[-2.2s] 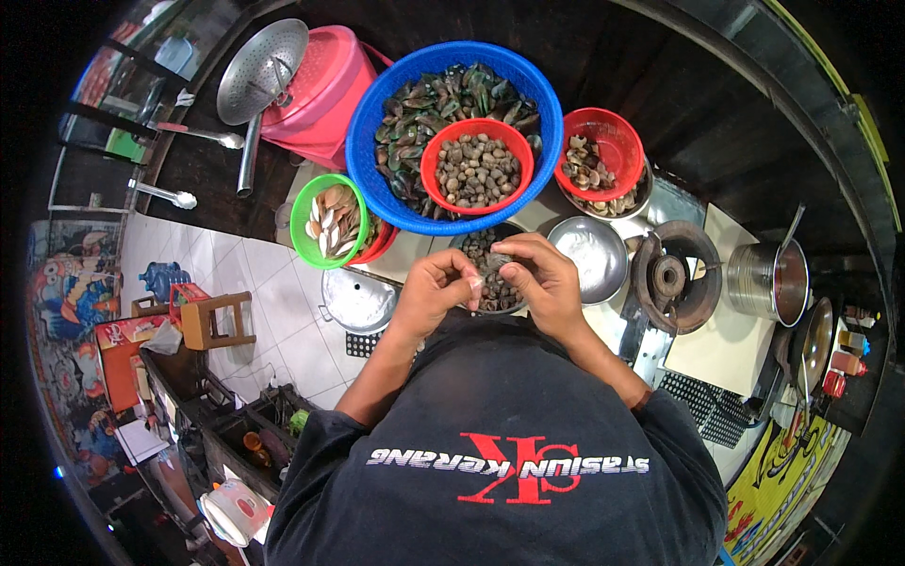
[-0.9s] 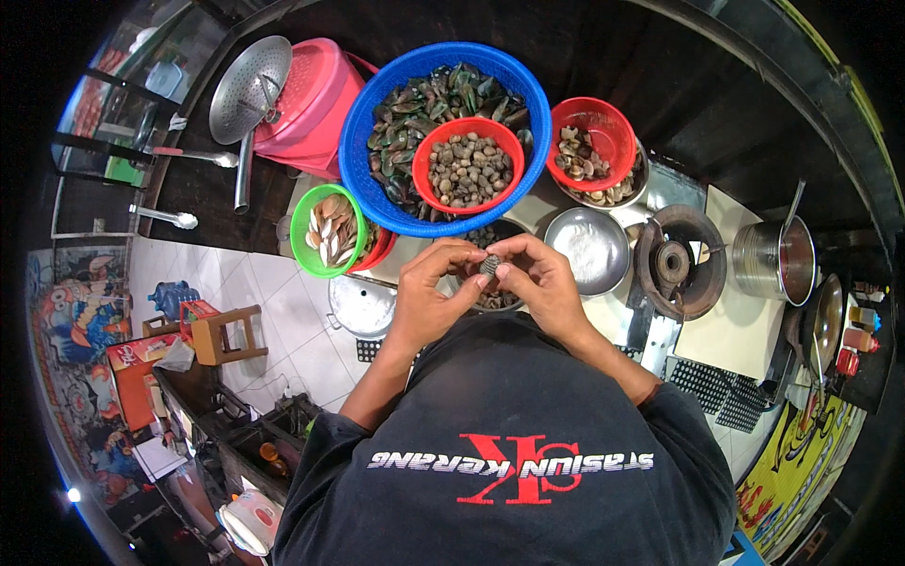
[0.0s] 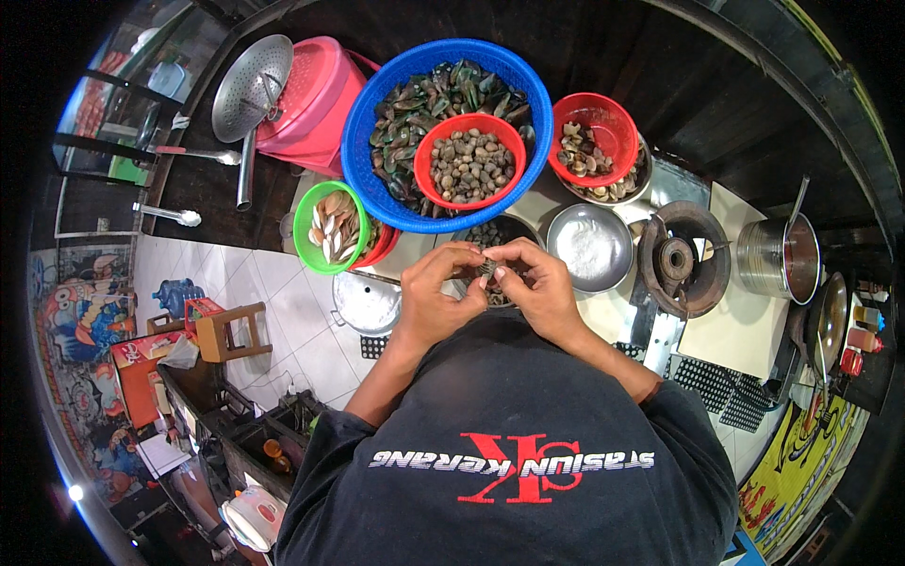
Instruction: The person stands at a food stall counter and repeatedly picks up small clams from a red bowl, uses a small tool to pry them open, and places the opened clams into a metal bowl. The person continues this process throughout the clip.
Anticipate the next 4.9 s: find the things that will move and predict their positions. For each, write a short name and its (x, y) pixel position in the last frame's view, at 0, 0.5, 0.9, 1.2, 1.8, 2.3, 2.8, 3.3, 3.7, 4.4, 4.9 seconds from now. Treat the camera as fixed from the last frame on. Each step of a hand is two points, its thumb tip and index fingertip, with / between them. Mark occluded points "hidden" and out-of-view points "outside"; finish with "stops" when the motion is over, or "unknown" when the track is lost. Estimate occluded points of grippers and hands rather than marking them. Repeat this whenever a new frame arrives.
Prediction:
small ribbed clam: (488, 269) (485, 274) (485, 275) (483, 270) (484, 269) (486, 266) (463, 239) (422, 165) hidden hidden hidden
left hand: (479, 278)/(476, 257) (477, 283)/(478, 262) (478, 284)/(479, 262) (476, 278)/(477, 258) (477, 278)/(476, 258) (477, 276)/(475, 257) (461, 250)/(458, 226) (435, 168)/(416, 156) (391, 280)/(394, 270) (373, 307)/(373, 296) (362, 309)/(362, 297)
right hand: (497, 270)/(488, 255) (493, 273)/(487, 261) (496, 274)/(488, 263) (495, 271)/(486, 260) (493, 268)/(493, 254) (493, 267)/(494, 250) (489, 249)/(490, 234) (508, 262)/(508, 259) (499, 282)/(500, 278) (498, 282)/(503, 279) (499, 292)/(505, 278)

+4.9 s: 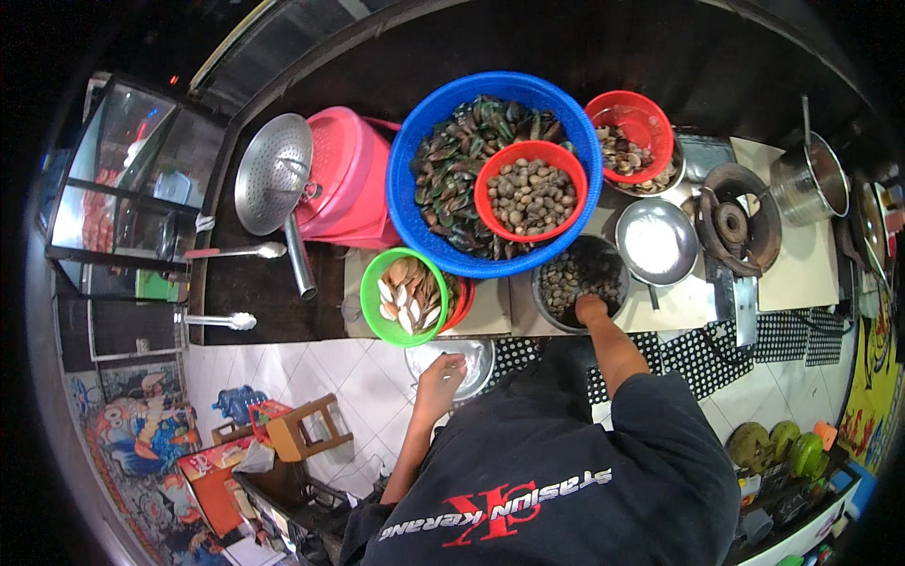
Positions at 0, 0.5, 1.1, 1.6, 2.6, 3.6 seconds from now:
small ribbed clam: hidden (561, 291) (604, 302) (617, 294) (600, 266) (608, 270)
left hand: (463, 371)/(460, 359) (493, 344)/(494, 334) (595, 305)/(597, 291) (608, 306)/(605, 287) (594, 278)/(593, 259) (601, 281)/(603, 267)
right hand: (583, 315)/(583, 300) (559, 302)/(562, 291) (609, 312)/(614, 294) (626, 304)/(623, 285) (611, 267)/(603, 259) (617, 272)/(612, 266)

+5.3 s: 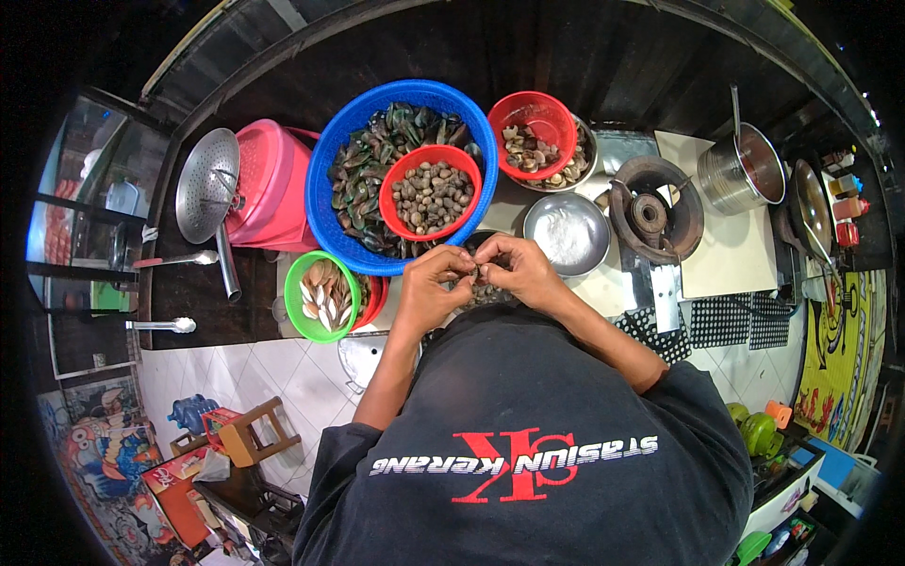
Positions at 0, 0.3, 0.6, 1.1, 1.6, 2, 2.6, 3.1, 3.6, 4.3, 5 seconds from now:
small ribbed clam: (475, 269) (432, 216) (413, 185) hidden hidden hidden hidden hidden hidden hidden hidden
small ribbed clam: hidden hidden hidden hidden hidden (480, 285) (452, 228) (441, 225) (431, 231) stops
left hand: (467, 281)/(468, 269) (433, 219)/(429, 207) (414, 192)/(395, 166) (433, 339)/(429, 327) (417, 360)/(413, 349) (426, 331)/(424, 318) (446, 239)/(443, 224) (435, 234)/(430, 224) (423, 243)/(420, 234) (426, 238)/(424, 229) (423, 232)/(420, 221)
right hand: (481, 269)/(478, 264) (490, 231)/(485, 213) (503, 254)/(500, 249) (483, 301)/(483, 298) (492, 309)/(484, 298) (481, 300)/(481, 289) (458, 227)/(456, 216) (447, 227)/(444, 214) (437, 234)/(435, 225) (440, 232)/(436, 223) (437, 226)/(434, 218)

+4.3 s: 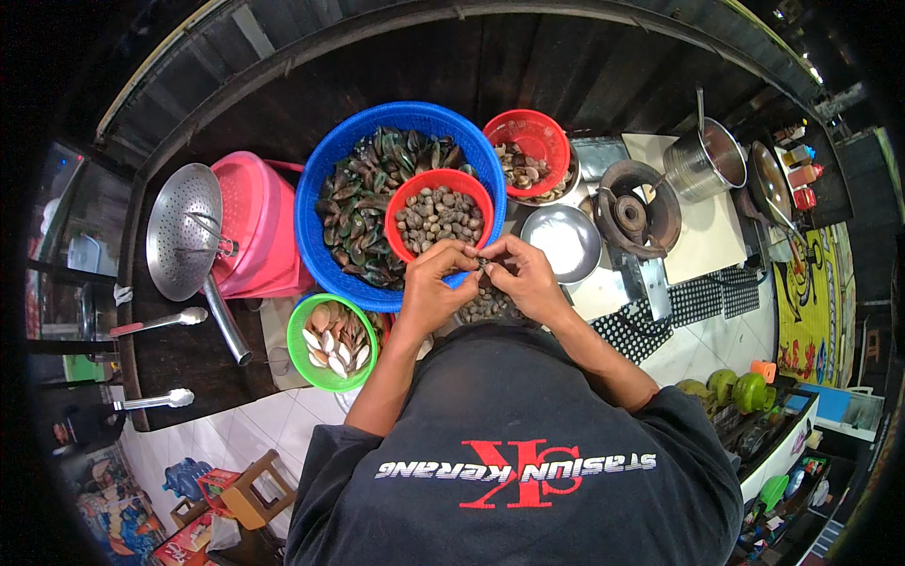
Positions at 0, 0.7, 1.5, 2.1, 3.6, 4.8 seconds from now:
left hand: (472, 273)/(470, 265) (469, 268)/(465, 257) (471, 265)/(465, 257) (469, 268)/(465, 259) (444, 263)/(436, 246) (421, 416)/(414, 408)
right hand: (488, 266)/(481, 258) (484, 261)/(478, 252) (482, 257)/(477, 246) (485, 260)/(480, 249) (530, 282)/(526, 276) (472, 316)/(470, 312)

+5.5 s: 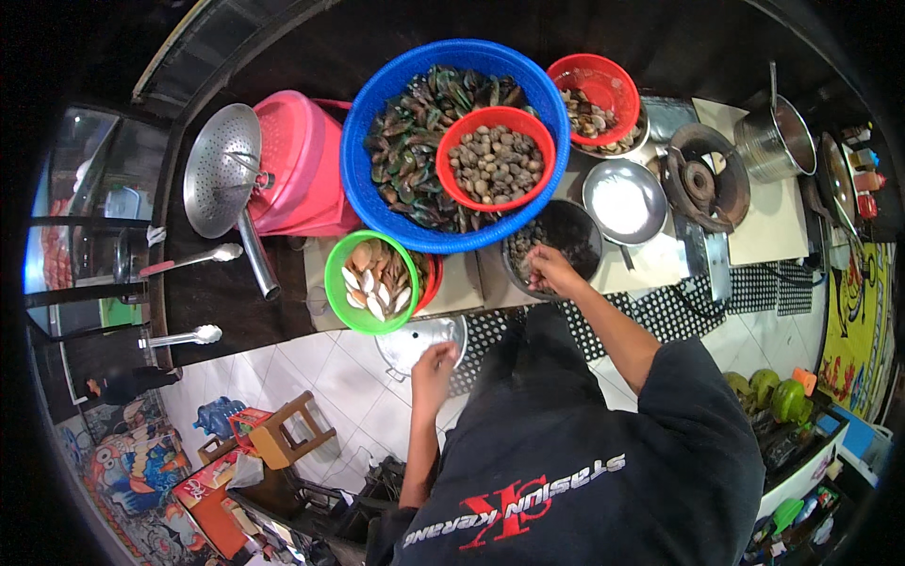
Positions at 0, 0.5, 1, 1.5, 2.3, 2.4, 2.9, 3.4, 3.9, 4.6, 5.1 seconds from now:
small ribbed clam: (529, 265) (545, 279) (502, 268) (526, 265) (589, 244) (591, 242) (588, 235) (583, 231) (584, 235) stops
left hand: (453, 352)/(454, 345) (542, 263)/(555, 266) (496, 248)/(502, 245) (527, 249)/(528, 248) (588, 261)/(574, 230) (589, 260)/(576, 232) (580, 244)/(575, 222) (576, 240)/(569, 219) (572, 245)/(570, 222) stops
right hand: (531, 265)/(528, 262) (560, 285)/(550, 268) (661, 423)/(666, 423) (608, 319)/(605, 321) (604, 251)/(597, 241) (605, 252)/(600, 236) (605, 241)/(599, 224) (597, 237)/(596, 221) (598, 233)/(596, 220) (588, 241)/(588, 227) (590, 241)/(591, 224)

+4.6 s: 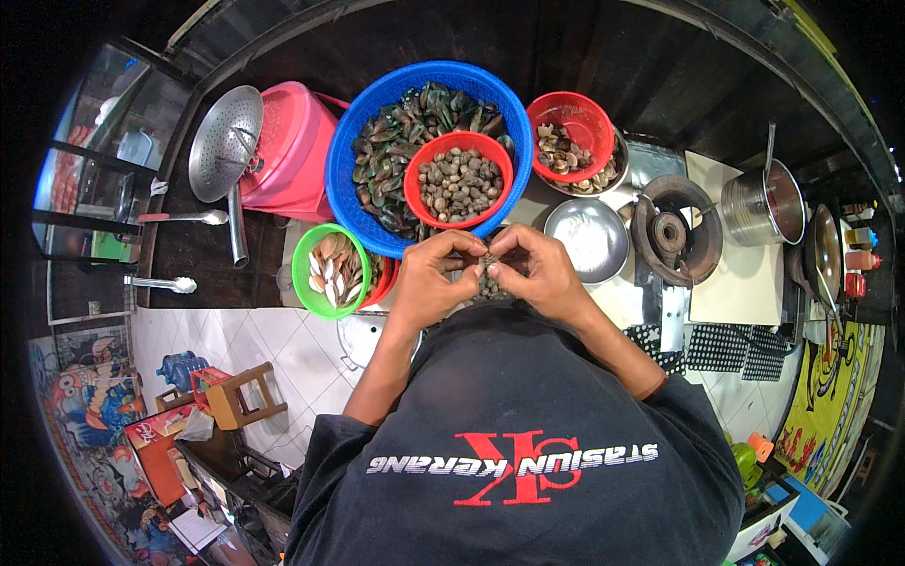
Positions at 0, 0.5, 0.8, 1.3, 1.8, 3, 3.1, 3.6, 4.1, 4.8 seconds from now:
small ribbed clam: (486, 263) (484, 263) (484, 265) (482, 267) (482, 266) (485, 263) (485, 263) (485, 243) (480, 245) (479, 249)
left hand: (474, 271)/(478, 251) (475, 269)/(476, 251) (473, 270)/(477, 253) (464, 264)/(471, 251) (469, 272)/(475, 253) (470, 268)/(479, 253) (471, 266)/(478, 250) (479, 247)/(474, 238) (477, 248)/(473, 239) (472, 250)/(471, 246)
right hand: (493, 269)/(498, 256) (492, 269)/(496, 254) (492, 272)/(498, 257) (488, 275)/(495, 256) (489, 275)/(497, 257) (492, 270)/(498, 252) (492, 268)/(498, 250) (488, 255)/(493, 239) (487, 259)/(489, 240) (482, 261)/(483, 245)

